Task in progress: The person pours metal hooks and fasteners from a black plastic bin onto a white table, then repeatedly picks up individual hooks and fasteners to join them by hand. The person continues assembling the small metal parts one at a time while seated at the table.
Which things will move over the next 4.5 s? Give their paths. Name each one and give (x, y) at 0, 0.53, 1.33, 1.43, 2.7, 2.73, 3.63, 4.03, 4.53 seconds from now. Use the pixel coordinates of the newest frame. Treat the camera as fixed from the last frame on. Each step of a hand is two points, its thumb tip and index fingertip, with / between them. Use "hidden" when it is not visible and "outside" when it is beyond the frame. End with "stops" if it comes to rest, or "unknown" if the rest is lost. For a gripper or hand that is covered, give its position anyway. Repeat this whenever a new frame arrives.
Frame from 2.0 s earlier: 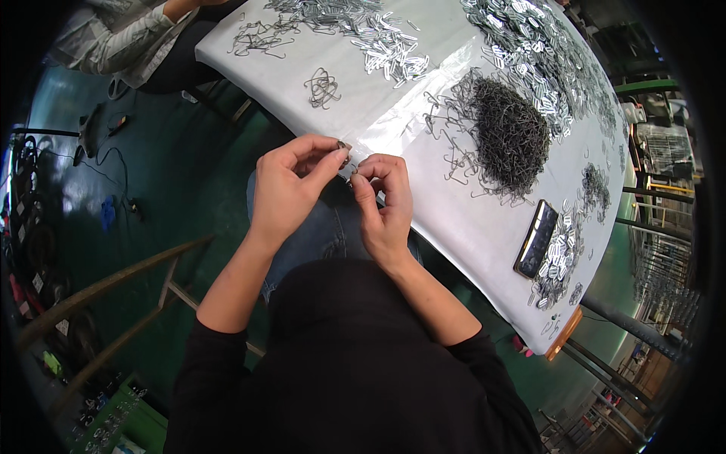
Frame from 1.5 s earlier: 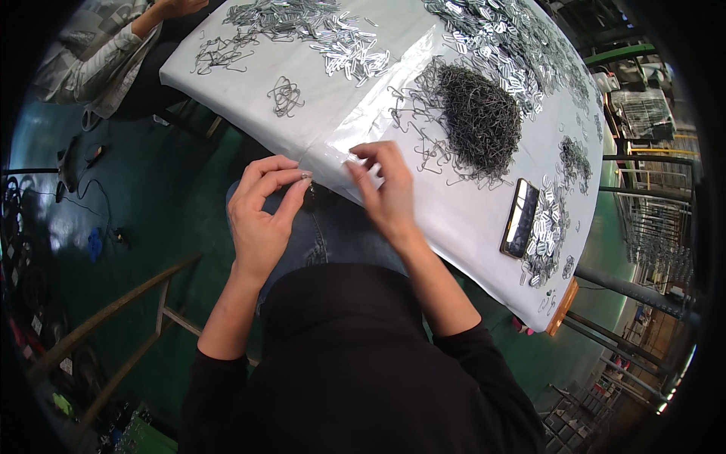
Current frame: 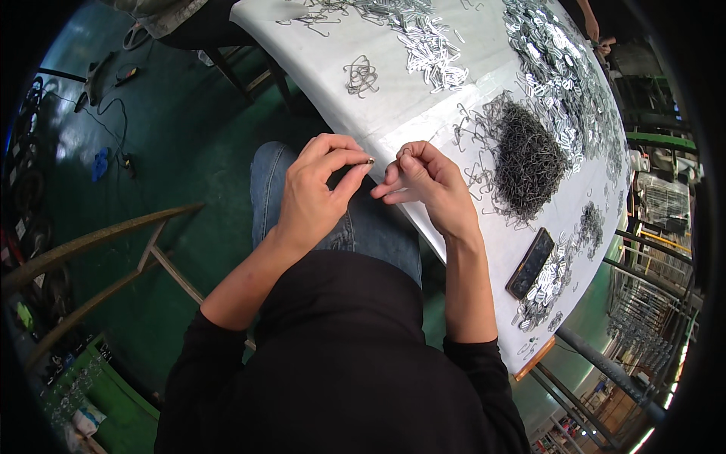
chain of linked metal hooks and plates: (370, 162) (373, 166) (386, 177) (385, 178) (379, 173) (381, 170) (381, 170) (380, 168) (388, 173)
dark wire hook: (402, 155) (385, 154) hidden hidden hidden hidden hidden hidden hidden
flat silver slotted plate: hidden hidden (416, 52) (414, 54) (377, 169) (378, 167) (380, 169) (378, 166) hidden
dark wire hook: hidden hidden hidden hidden (468, 195) (468, 192) (393, 161) (392, 156) (396, 175)
left hand: (359, 167)/(362, 157) (363, 172)/(365, 161) (413, 57)/(412, 52) (412, 56)/(411, 50) (372, 175)/(377, 164) (372, 174)/(377, 164) (371, 176)/(374, 164) (369, 174)/(371, 162) (416, 69)/(417, 64)
right hand: (402, 156)/(392, 161) (387, 155)/(389, 154) (386, 182)/(394, 178) (388, 183)/(397, 179) (468, 195)/(472, 194) (469, 194)/(473, 194) (394, 159)/(394, 159) (393, 158)/(396, 157) (393, 177)/(401, 175)

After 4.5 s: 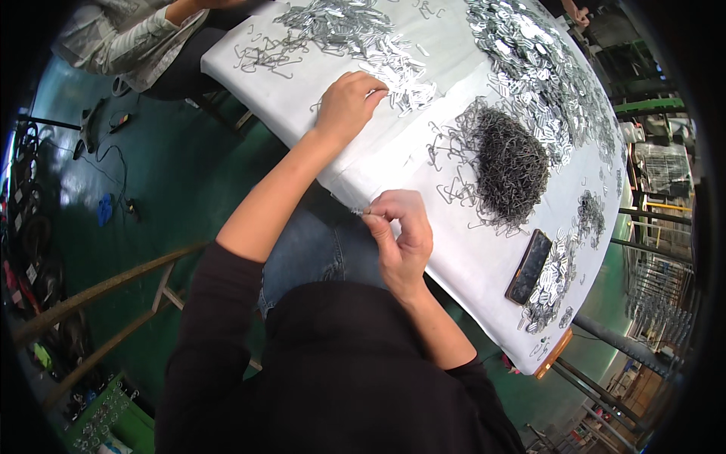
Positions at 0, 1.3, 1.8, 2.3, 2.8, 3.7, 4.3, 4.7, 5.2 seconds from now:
chain of linked metal hooks and plates: (358, 211) (358, 207) (352, 211) (355, 202) (353, 204) (357, 217) (350, 216) (344, 204) (343, 202)
dark wire hook: hidden hidden (435, 184) (370, 194) (360, 190) (359, 215) (351, 213) hidden hidden
flat silver slotted plate: hidden hidden hidden hidden hidden (391, 100) (358, 197) (339, 196) (341, 196)
dark wire hook: hidden hidden hidden hidden hidden hidden hidden (449, 188) (442, 166)
left hand: (381, 96)/(382, 90) (350, 209)/(353, 200) (346, 212)/(348, 203) (346, 210)/(350, 197) (343, 207)/(349, 193) (384, 106)/(386, 99) (343, 202)/(348, 188) (336, 204)/(339, 192) (336, 204)/(341, 192)
right hand: (363, 214)/(370, 211) (393, 205)/(398, 199) (435, 186)/(438, 191) (371, 201)/(367, 201) (361, 197)/(360, 194) (358, 217)/(361, 212) (351, 218)/(355, 210) (448, 186)/(454, 184) (444, 160)/(438, 168)

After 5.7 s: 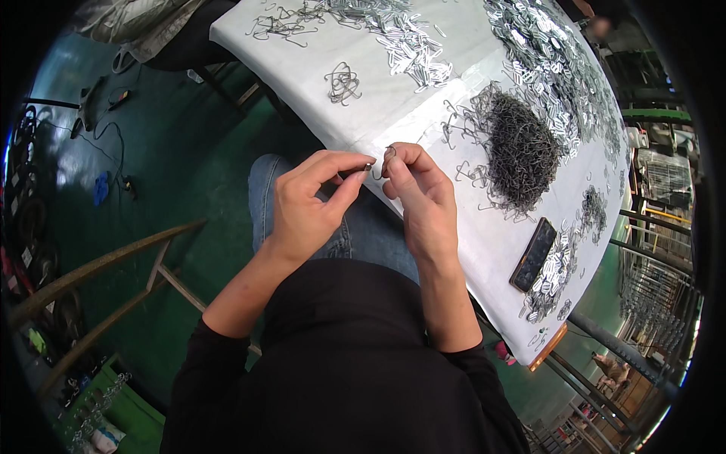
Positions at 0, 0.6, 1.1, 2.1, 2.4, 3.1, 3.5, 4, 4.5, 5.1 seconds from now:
chain of linked metal hooks and plates: (369, 167) (370, 175) (371, 183) (363, 178) (363, 176) (320, 163) (317, 164) (322, 155) (334, 164) (342, 179)
dark wire hook: (389, 157) (392, 166) (374, 180) (364, 179) hidden hidden hidden hidden hidden hidden
flat silver slotted plate: hidden hidden hidden (364, 167) (354, 166) (306, 157) (309, 153) (320, 149) hidden hidden
dark wire hook: hidden hidden hidden hidden hidden (475, 128) (429, 138) (330, 130) (337, 161) (342, 178)
left hand: (359, 173)/(367, 158) (378, 81)/(377, 73) (379, 57)/(379, 49) (356, 174)/(359, 162) (348, 173)/(351, 162) (305, 168)/(302, 153) (306, 163)/(305, 150) (313, 160)/(312, 142) (360, 73)/(361, 67) (398, 66)/(397, 62)
right hand: (391, 158)/(386, 159) (387, 172)/(392, 169) (375, 184)/(380, 178) (361, 184)/(373, 178) (421, 151)/(426, 144) (478, 129)/(481, 124) (440, 129)/(435, 131) (331, 137)/(333, 135) (336, 169)/(340, 160) (343, 190)/(347, 182)

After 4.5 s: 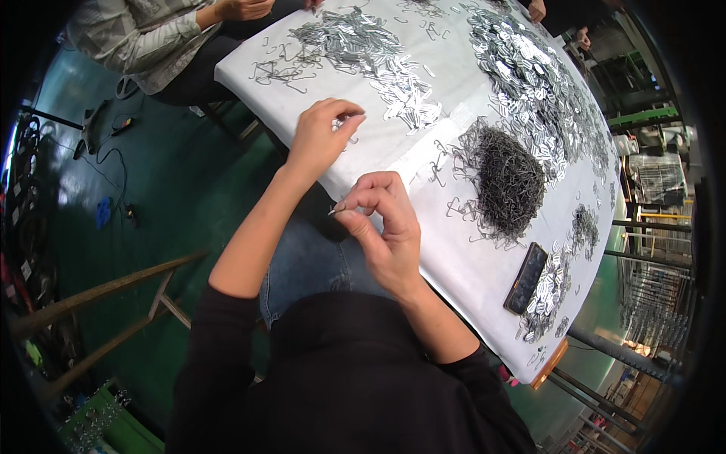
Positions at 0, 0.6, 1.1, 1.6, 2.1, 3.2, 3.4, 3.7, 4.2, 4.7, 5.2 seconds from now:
chain of linked metal hooks and plates: (336, 211) (343, 224) (356, 218) (352, 216) (353, 214) (345, 178) (336, 152) (282, 127) (212, 249) (66, 304) hidden
dark wire hook: (338, 209) (343, 223) (355, 219) (348, 220) hidden hidden hidden hidden hidden hidden hidden
flat silver slotted plate: hidden (392, 102) (354, 204) (354, 206) (339, 203) hidden hidden hidden hidden hidden hidden
dark wire hook: hidden hidden hidden hidden (474, 236) (360, 164) (348, 132) (287, 106) hidden hidden hidden
left hand: (356, 120)/(357, 114) (391, 109)/(389, 104) (350, 208)/(355, 190) (348, 211)/(353, 198) (337, 208)/(341, 199) (339, 189)/(341, 167) (332, 166)/(324, 140) (290, 142)/(270, 123) (133, 139)/(123, 128) unknown
right hand: (337, 216)/(341, 208) (343, 234)/(347, 226) (358, 231)/(362, 224) (353, 228)/(360, 219) (477, 238)/(479, 235) (364, 168)/(364, 166) (351, 141)/(351, 142) (293, 111)/(295, 114) (129, 105)/(136, 102) (154, 148)/(152, 141) (278, 212)/(274, 209)

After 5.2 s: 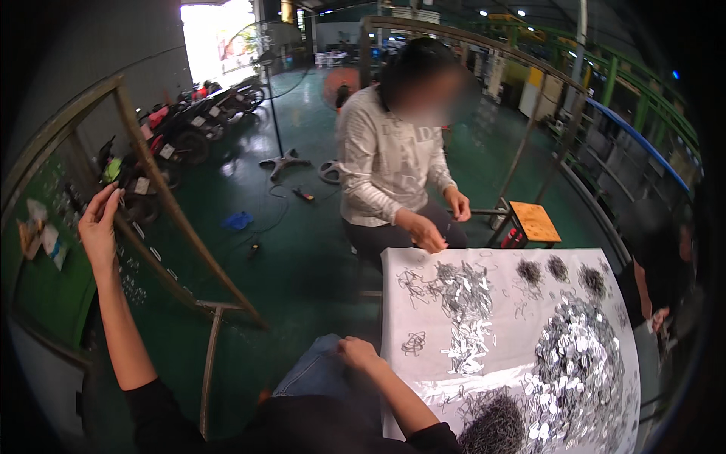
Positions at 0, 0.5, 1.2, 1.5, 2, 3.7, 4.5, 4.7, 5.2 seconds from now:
chain of linked metal hooks and plates: (134, 255) (122, 354) (54, 379) (42, 354) (47, 347) hidden (44, 355) stops
left hand: (115, 192)/(115, 180) (52, 267)/(48, 260) unknown
right hand: (343, 353)/(343, 349) (387, 366)/(388, 356) (405, 356)/(408, 350) (408, 358)/(411, 354) (420, 367)/(421, 363) (408, 361)/(410, 357) (379, 356)/(381, 352) (374, 358)/(377, 353) (372, 361)/(375, 356)

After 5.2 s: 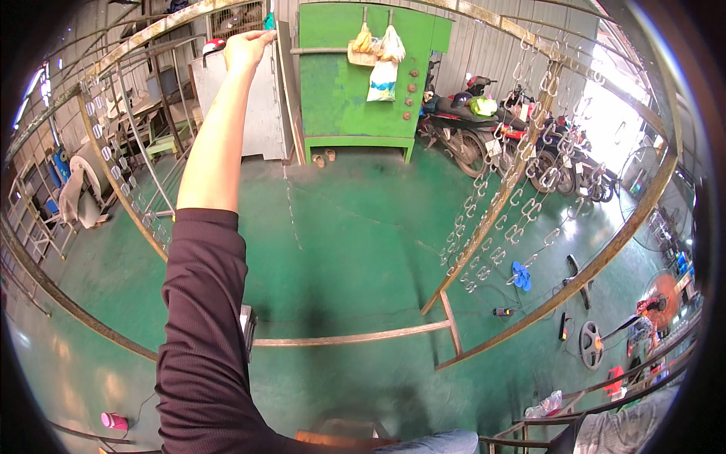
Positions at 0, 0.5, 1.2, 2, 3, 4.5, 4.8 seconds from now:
chain of linked metal hooks and plates: (282, 153) (282, 161) (289, 167) (282, 173) (285, 180) (283, 184) hidden
left hand: (275, 33)/(266, 33) (278, 78)/(269, 75) (287, 102)/(277, 99) (285, 144)/(280, 141) (294, 192)/(285, 184) (333, 330)/(323, 330) (411, 412)/(417, 404)

